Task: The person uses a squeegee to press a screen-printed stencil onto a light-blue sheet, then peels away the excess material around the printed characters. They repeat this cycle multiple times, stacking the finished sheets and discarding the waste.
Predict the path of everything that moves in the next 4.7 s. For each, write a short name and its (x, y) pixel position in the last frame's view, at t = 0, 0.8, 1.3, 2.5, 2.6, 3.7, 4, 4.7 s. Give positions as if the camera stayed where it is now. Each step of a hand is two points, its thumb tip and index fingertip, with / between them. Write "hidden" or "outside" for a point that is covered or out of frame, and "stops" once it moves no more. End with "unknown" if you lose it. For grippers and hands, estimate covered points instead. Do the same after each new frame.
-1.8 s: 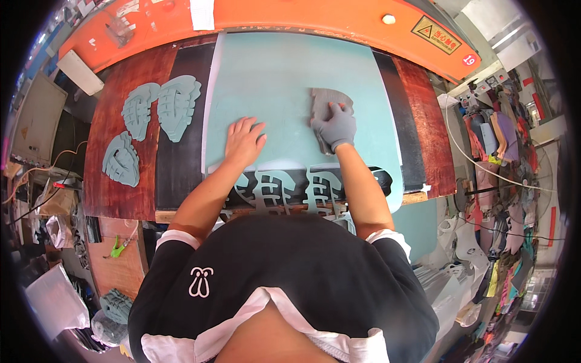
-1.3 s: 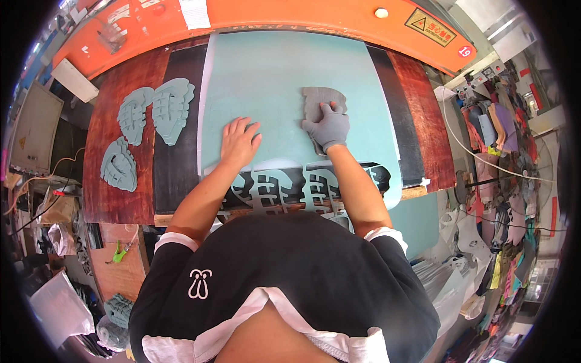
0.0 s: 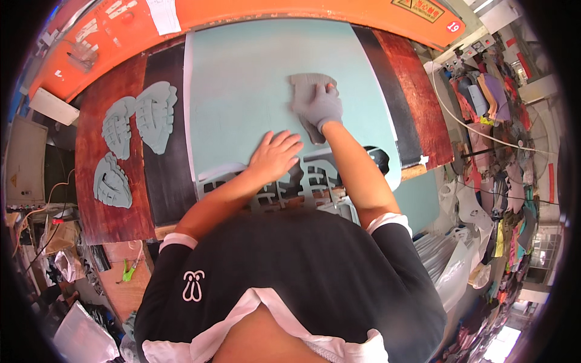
grey metal cutting die: (313, 100) (319, 102) (301, 114) stops
red wooden sliding table with black mat: (265, 123) (265, 123) (268, 122) (280, 156) (281, 157) (290, 169) (295, 198) (291, 248)
light-blue sheet with cut-outs: (280, 109) (280, 109) (280, 109) (316, 261) stops
left hand: (295, 161)/(301, 144) (294, 158)/(300, 142) (289, 160)/(294, 141) (184, 203)/(183, 209) (183, 203)/(183, 209) (172, 201)/(172, 206) (193, 248)/(194, 255) (239, 318)/(238, 320)
right hand: (294, 106)/(321, 87) (310, 114)/(327, 96) (346, 177)/(353, 174) (398, 169)/(394, 167) (416, 165)/(410, 164) (390, 148)/(388, 151) (400, 186)/(399, 188) (372, 229)/(383, 211)

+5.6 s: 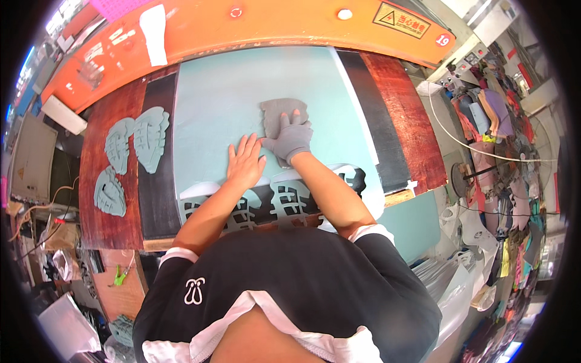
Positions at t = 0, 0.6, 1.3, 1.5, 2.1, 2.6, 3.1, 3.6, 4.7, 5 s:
grey metal cutting die: (284, 123) (310, 109) (326, 117) (326, 117) (325, 117) (325, 117) (325, 117) (325, 117) (325, 117) (367, 220)
red wooden sliding table with black mat: (261, 141) (261, 141) (261, 141) (261, 141) (267, 136) (265, 153) (262, 172) (272, 174) (277, 209) (270, 211)
light-blue sheet with cut-outs: (268, 132) (268, 132) (268, 132) (268, 132) (275, 130) (275, 156) (297, 237) stops
left hand: (264, 158)/(258, 140) (266, 160)/(258, 141) (264, 158)/(256, 139) (264, 158)/(256, 140) (264, 155)/(259, 138) (220, 163)/(214, 150) (170, 220)/(170, 226) (163, 211)/(163, 217) (225, 314)/(225, 319) (239, 327)/(239, 333)
right hand: (267, 142)/(287, 116) (305, 106)/(312, 97) (309, 128)/(328, 112) (309, 129)/(329, 112) (369, 188)/(381, 180) (362, 175)/(374, 168) (389, 130)/(381, 132) (362, 156)/(363, 160) (407, 245)/(407, 244) (358, 257)/(377, 232)

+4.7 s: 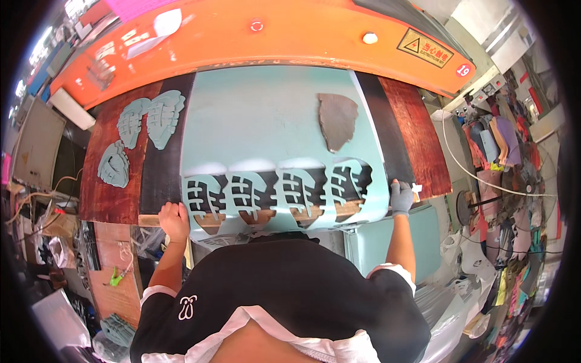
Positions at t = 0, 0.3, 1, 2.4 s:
grey metal cutting die: (337, 120) (349, 146) (365, 141) (423, 188)
left hand: (181, 204)/(179, 213) (190, 234)/(188, 242) (242, 196)/(235, 175) (235, 193)/(227, 173)
right hand: (394, 181)/(394, 184) (335, 161)/(356, 144) (364, 144)/(370, 135) (375, 186)/(379, 174)

